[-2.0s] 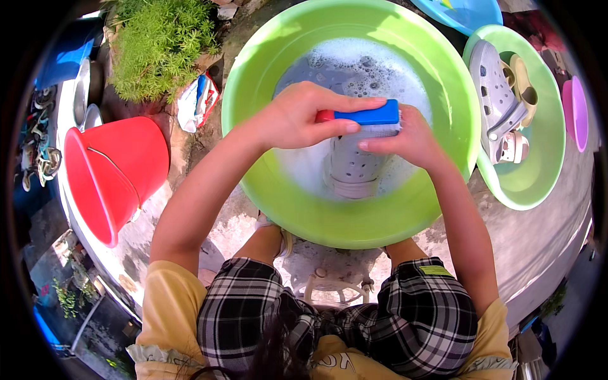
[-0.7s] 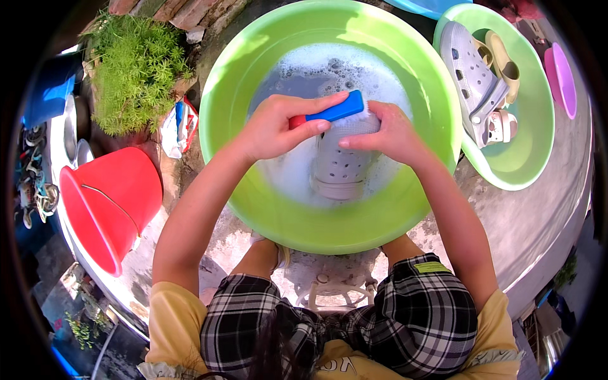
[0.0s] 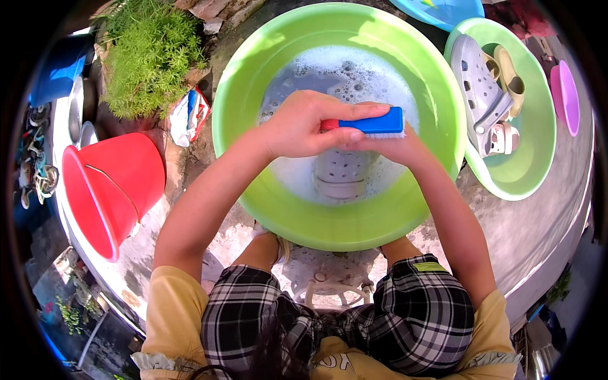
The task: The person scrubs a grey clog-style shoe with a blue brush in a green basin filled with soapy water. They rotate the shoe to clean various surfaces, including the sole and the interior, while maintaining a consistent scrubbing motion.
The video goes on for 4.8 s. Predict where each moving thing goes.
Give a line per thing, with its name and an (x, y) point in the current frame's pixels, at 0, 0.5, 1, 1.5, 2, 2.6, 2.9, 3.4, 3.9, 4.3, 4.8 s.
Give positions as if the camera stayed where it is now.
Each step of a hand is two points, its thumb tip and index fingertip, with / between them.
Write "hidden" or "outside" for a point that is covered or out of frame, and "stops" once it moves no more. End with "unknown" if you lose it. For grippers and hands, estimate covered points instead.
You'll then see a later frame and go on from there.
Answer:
grey clog shoe: (342, 166) (349, 146) (362, 149) (386, 118) (371, 122) (351, 123) (347, 127) (349, 125) (343, 137) (341, 134) (333, 126)
blue scrub brush with red handle: (371, 123) (339, 121) (319, 120) (380, 86) (316, 83) (325, 95) (318, 100) (333, 99) (322, 115) (293, 99) (351, 125)
left hand: (357, 137)/(385, 110) (291, 106)/(289, 98) (312, 122)/(316, 102) (372, 105)/(375, 79) (312, 96)/(306, 76) (325, 114)/(320, 88) (320, 120)/(318, 91) (336, 126)/(335, 96) (326, 137)/(328, 106) (306, 120)/(303, 92) (341, 141)/(339, 112)
right hand: (345, 146)/(345, 118) (355, 147)/(360, 108) (369, 141)/(378, 118) (388, 127)/(404, 99) (400, 142)/(417, 112) (388, 151)/(393, 121) (388, 154)/(392, 126) (388, 148)/(389, 120) (386, 157)/(378, 138) (385, 154)/(374, 138) (388, 155)/(384, 135)

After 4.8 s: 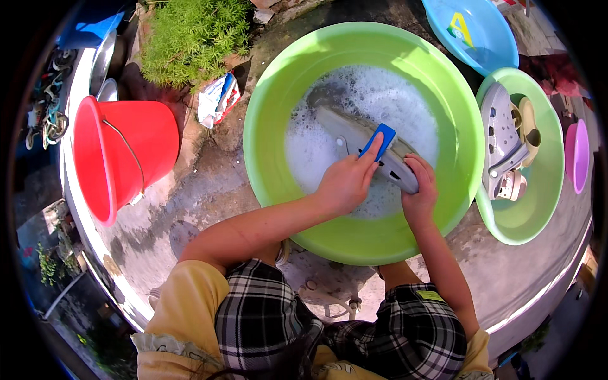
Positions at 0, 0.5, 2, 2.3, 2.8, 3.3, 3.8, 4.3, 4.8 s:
grey clog shoe: (359, 141) (370, 142) (376, 141) (375, 142) (363, 136) (376, 138) (378, 129) (420, 142) (429, 119)
blue scrub brush with red handle: (378, 143) (324, 95) (354, 108) (336, 95) (412, 164) (357, 110) (402, 137) (389, 114) (399, 109)
left hand: (365, 157)/(369, 129) (325, 109)/(321, 85) (352, 128)/(355, 105) (336, 111)/(339, 89) (395, 178)/(407, 150) (360, 136)/(366, 109) (387, 160)/(402, 129) (380, 118)/(386, 108) (383, 137)/(387, 99)
right hand: (405, 179)/(406, 160) (405, 178)/(415, 153) (403, 174)/(420, 150) (405, 175)/(420, 152) (394, 179)/(412, 156) (391, 172)/(416, 152) (404, 161)/(431, 142) (412, 163)/(457, 114) (438, 97)/(464, 82)

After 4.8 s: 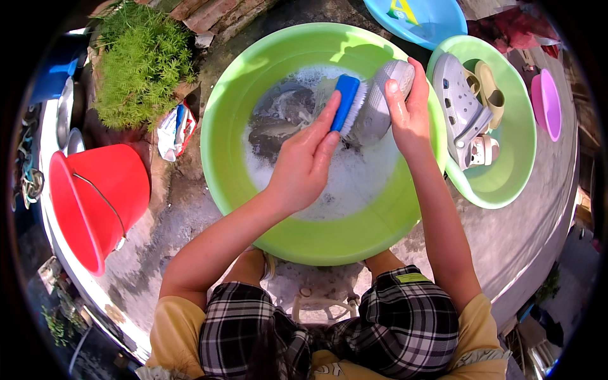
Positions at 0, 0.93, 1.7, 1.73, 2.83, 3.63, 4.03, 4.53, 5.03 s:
grey clog shoe: (378, 106) (361, 91) (348, 83) (344, 78) (356, 92) (332, 77) (370, 101) (364, 108) (377, 94)
blue scrub brush with red handle: (345, 104) (344, 57) (355, 88) (356, 76) (333, 73) (343, 64) (349, 59) (306, 92) (365, 100)
left hand: (334, 136)/(331, 98) (345, 91)/(340, 54) (351, 120)/(346, 86) (351, 107)/(345, 74) (333, 104)/(325, 70) (344, 102)/(333, 64) (345, 89)/(338, 59) (302, 116)/(302, 91) (358, 120)/(365, 83)
right hand: (380, 83)/(408, 61) (335, 112)/(371, 56) (349, 104)/(378, 53) (343, 107)/(370, 56) (336, 124)/(361, 57) (332, 116)/(350, 57) (351, 127)/(379, 61) (366, 128)/(395, 57) (370, 119)/(406, 59)

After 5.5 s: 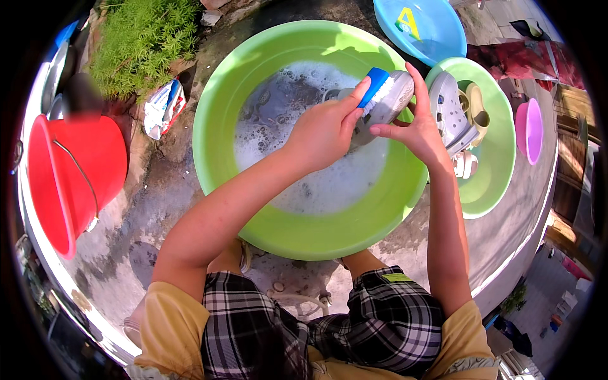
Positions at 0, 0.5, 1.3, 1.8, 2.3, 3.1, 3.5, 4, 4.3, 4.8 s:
grey clog shoe: (382, 104) (373, 104) (360, 97) (382, 125) (375, 162) (383, 166) (382, 168) (380, 167) (383, 167) (379, 164)
blue scrub brush with red handle: (371, 90) (342, 87) (395, 92) (266, 109) (375, 155) (393, 155) (354, 130) (390, 159) (388, 144) (362, 128)
left hand: (350, 110)/(363, 79) (327, 111)/(331, 81) (374, 131)/(394, 97) (272, 132)/(261, 117) (366, 175)/(376, 143) (377, 165)/(387, 137) (355, 149)/(361, 125) (366, 164)/(375, 136) (367, 153)/(375, 127) (360, 147)/(368, 119)
right hand: (374, 127)/(407, 67) (374, 120)/(405, 67) (368, 128)/(408, 79) (403, 145)/(436, 104) (391, 195)/(403, 170) stops

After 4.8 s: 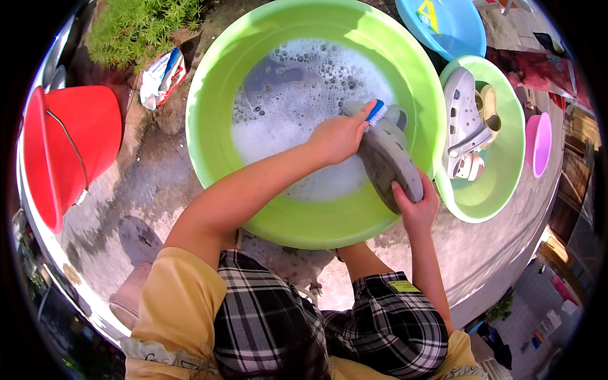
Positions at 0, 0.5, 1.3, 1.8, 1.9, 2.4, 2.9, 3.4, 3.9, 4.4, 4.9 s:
grey clog shoe: (387, 154) (386, 152) (383, 150) (379, 151) (379, 152) (381, 144) (378, 149) (385, 153) (379, 144) (378, 147) (385, 157)
blue scrub brush with red handle: (373, 115) (384, 139) (383, 153) (280, 66) (301, 81) (399, 154) (391, 146) (383, 138) (399, 169) (334, 106) (365, 117)
left hand: (368, 133)/(380, 106) (365, 151)/(375, 120) (362, 157)/(372, 131) (288, 76)/(289, 59) (305, 89)/(307, 73) (376, 159)/(391, 133) (313, 91)/(315, 79) (367, 148)/(383, 124) (381, 177)/(404, 156) (333, 126)/(342, 104) (356, 132)/(370, 104)

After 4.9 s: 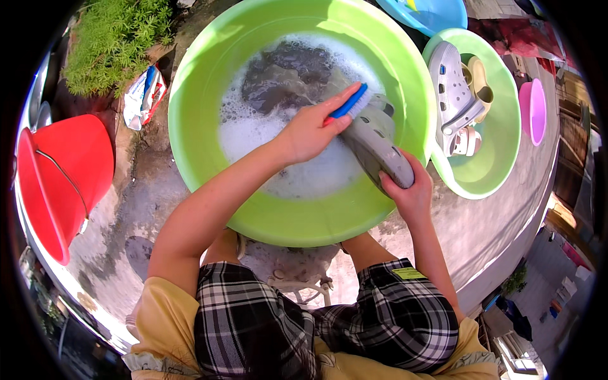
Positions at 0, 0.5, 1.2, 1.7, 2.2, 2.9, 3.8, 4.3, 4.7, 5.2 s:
grey clog shoe: (375, 142) (368, 131) (365, 132) (365, 136) (364, 131) (365, 113) (365, 105) (373, 126) (382, 134) (386, 133)
blue scrub brush with red handle: (349, 104) (387, 144) (266, 69) (343, 111) (283, 64) (394, 144) (393, 131) (335, 104) (360, 103) (370, 116)
left hand: (341, 121)/(353, 90) (362, 151)/(378, 124) (274, 84)/(264, 77) (347, 138)/(361, 106) (284, 81)/(279, 62) (361, 149)/(375, 108) (368, 147)/(394, 106) (334, 127)/(338, 89) (343, 127)/(356, 84) (340, 120)/(378, 101)
right hand: (385, 175)/(397, 150) (383, 178)/(396, 152) (380, 177)/(392, 147) (378, 175)/(392, 144) (380, 176)/(393, 145) (381, 154)/(395, 125) (373, 141)/(390, 107) (376, 146)/(394, 114) (379, 143)/(392, 106) (377, 142)/(388, 106)

